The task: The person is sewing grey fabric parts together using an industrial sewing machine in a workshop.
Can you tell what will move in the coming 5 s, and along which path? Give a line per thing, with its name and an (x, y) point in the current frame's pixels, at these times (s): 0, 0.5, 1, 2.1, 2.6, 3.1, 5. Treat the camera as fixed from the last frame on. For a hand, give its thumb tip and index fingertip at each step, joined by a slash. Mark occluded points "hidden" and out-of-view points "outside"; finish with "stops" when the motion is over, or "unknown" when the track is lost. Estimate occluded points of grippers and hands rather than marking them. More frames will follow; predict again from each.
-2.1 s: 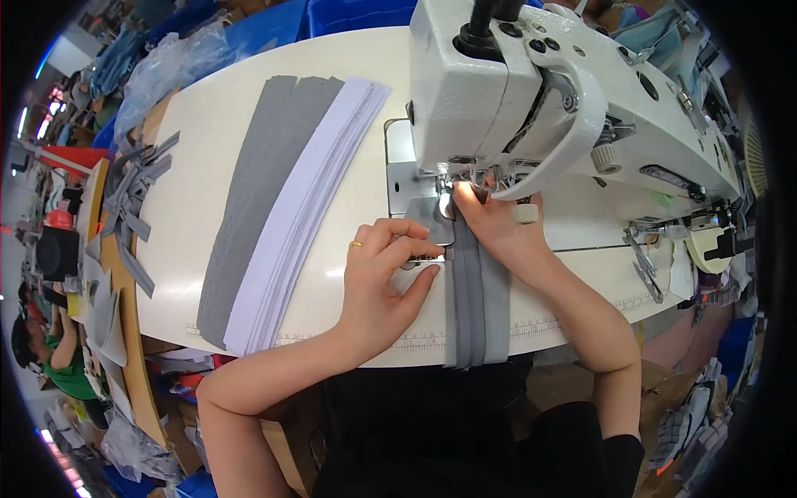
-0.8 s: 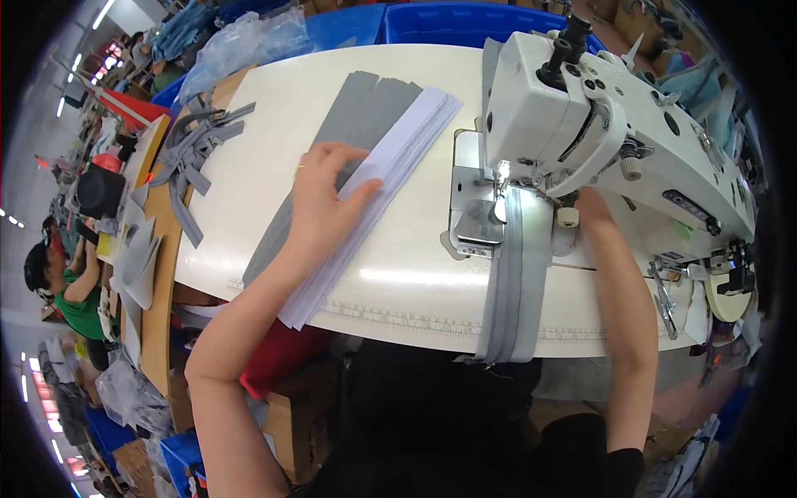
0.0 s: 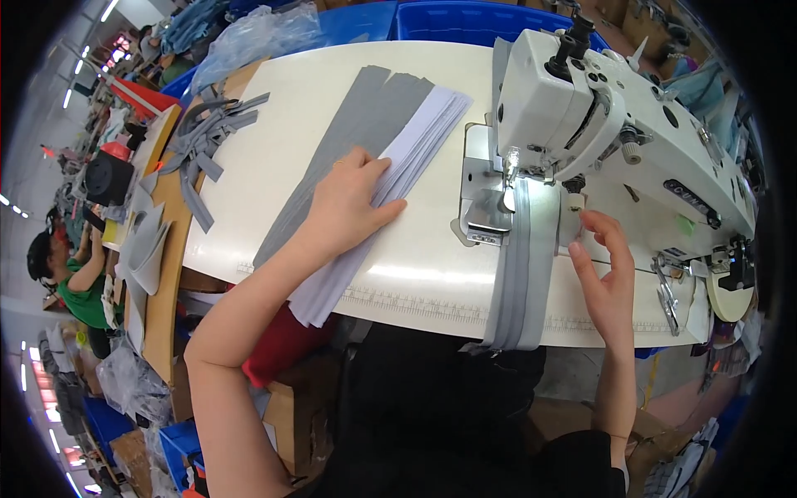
stack of grey fabric strips with lavender backing: (379, 199) (369, 192) (365, 195) (360, 184) stops
single grey fabric strip: hidden hidden hidden (446, 292) (491, 325) (490, 332) (497, 293)
left hand: (398, 204)/(382, 166) (376, 179)/(364, 147) (379, 195)/(366, 160) (428, 172)/(440, 186) (489, 269)/(486, 275) (492, 281)/(494, 278) (480, 239)/(495, 216)
right hand: (577, 246)/(586, 215) (574, 289)/(584, 257) (558, 304)/(572, 270) (460, 384)/(457, 370) (498, 305)/(516, 288) (502, 300)/(511, 287) (510, 240)/(525, 236)

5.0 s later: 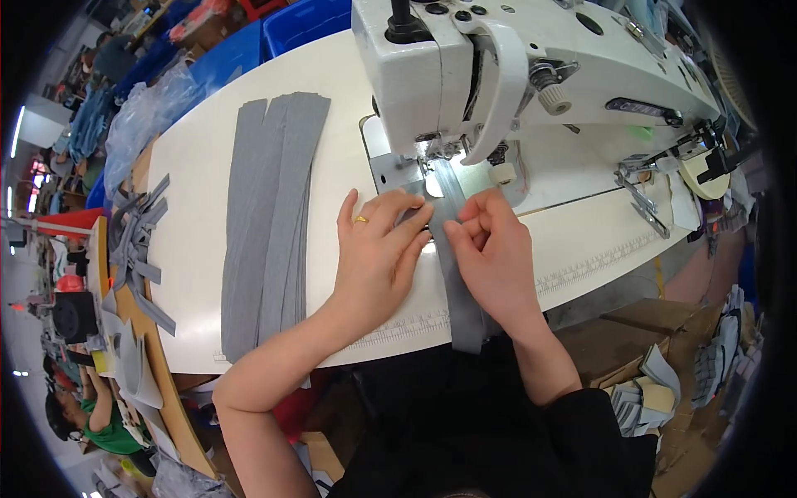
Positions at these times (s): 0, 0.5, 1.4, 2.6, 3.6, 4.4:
grey zipper panel with metal sliders: (466, 249) (466, 249) (489, 258) (484, 264) (479, 264) (475, 271)
single grey fabric strip: (458, 286) (456, 285) (451, 272) (446, 274) (452, 276) (410, 317)
left hand: (419, 237)/(424, 207) (420, 237)/(423, 193) (411, 182)/(399, 170) (407, 188)/(399, 180) (418, 233)/(407, 223) (397, 281)/(417, 288)
right hand: (451, 224)/(465, 213) (445, 209)/(463, 207) (475, 240)/(446, 221) (471, 238)/(442, 211) (496, 266)/(491, 252) (461, 368)/(478, 363)

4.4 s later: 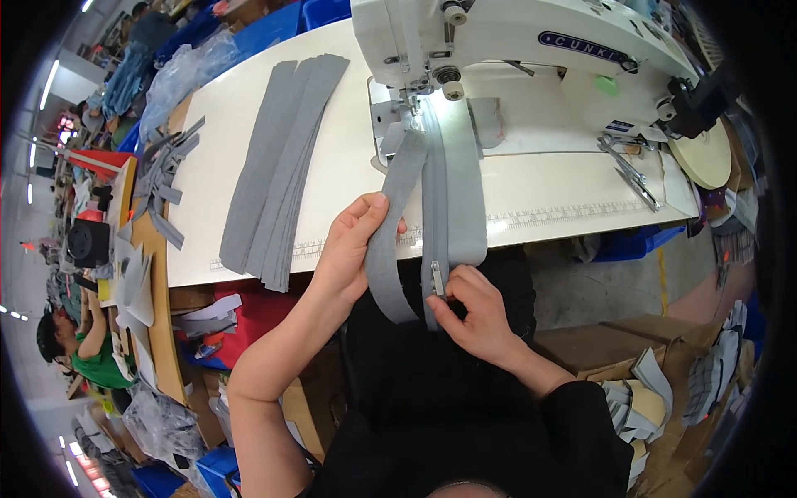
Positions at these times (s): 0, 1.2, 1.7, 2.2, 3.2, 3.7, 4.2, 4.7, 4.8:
grey zipper panel with metal sliders: (453, 205) (466, 260) (469, 266) (469, 265) (460, 246) (459, 238) stops
single grey fabric strip: (384, 224) (428, 264) (433, 269) (433, 272) (421, 238) stops
left hand: (377, 193)/(395, 206) (453, 339)/(452, 338) (455, 337)/(455, 340) (453, 344)/(459, 342) (428, 263)/(427, 273) (442, 282)/(439, 269) (432, 279)/(428, 282) (370, 183)/(380, 173) (380, 165)/(391, 145)
right hand: (433, 300)/(451, 299) (457, 367)/(462, 371) (458, 386)/(465, 372) (463, 381)/(459, 371) (463, 384)/(458, 374) (455, 381)/(449, 372) stops

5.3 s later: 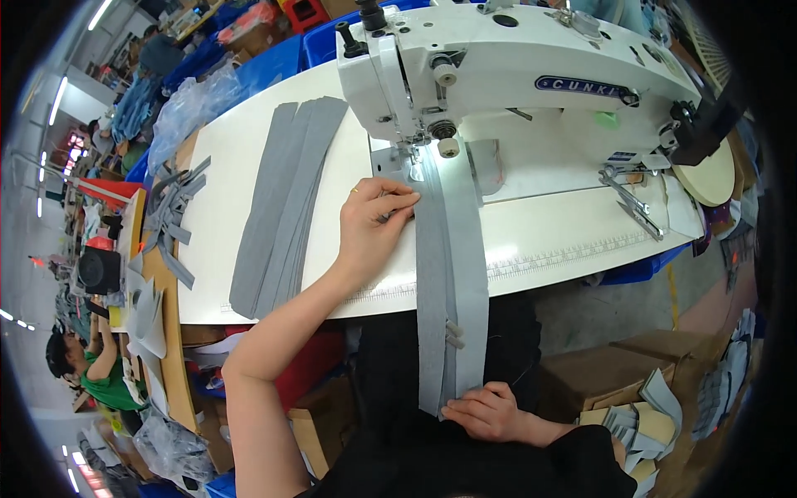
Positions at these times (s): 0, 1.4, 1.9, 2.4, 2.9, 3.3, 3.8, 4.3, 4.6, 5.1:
grey zipper panel with metal sliders: (461, 274) (453, 219) (453, 206) (455, 203) (453, 197) (454, 192) (453, 191) (460, 219) (461, 213) (451, 212)
single grey fabric strip: (431, 276) (417, 225) (419, 212) (422, 209) (418, 201) (421, 199) (420, 200) (425, 214) (425, 211) (422, 205)
left hand: (405, 209)/(416, 194) (406, 210)/(416, 189) (405, 208)/(418, 187) (406, 214)/(419, 193) (404, 214)/(420, 191) (404, 215)/(423, 193) (402, 223)/(431, 196) (408, 224)/(433, 201) (406, 221)/(432, 199) (407, 217)/(418, 198)
right hand: (456, 416)/(447, 410) (446, 343)/(437, 337) (442, 312)/(437, 301) (449, 302)/(443, 291) (449, 280)/(444, 269) (448, 266)/(443, 253) (450, 258)/(446, 245) (445, 176)/(451, 163) (458, 164)/(461, 159) (467, 197)/(449, 187)

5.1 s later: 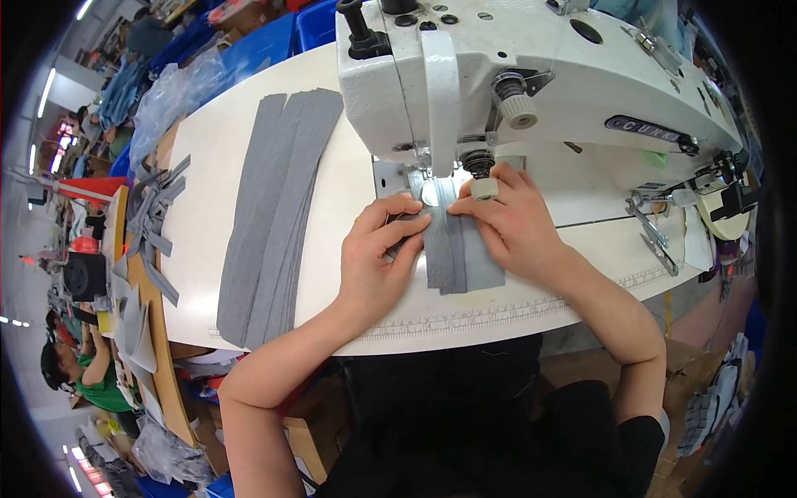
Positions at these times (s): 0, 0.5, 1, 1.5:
grey zipper panel with metal sliders: (466, 237) (457, 217) (448, 192) (456, 178)
single grey fabric strip: (436, 237) (434, 222) (431, 193) (437, 184)
right hand: (484, 219)/(464, 208) (481, 216)/(461, 204) (480, 211)/(450, 190) (488, 208)/(475, 191)

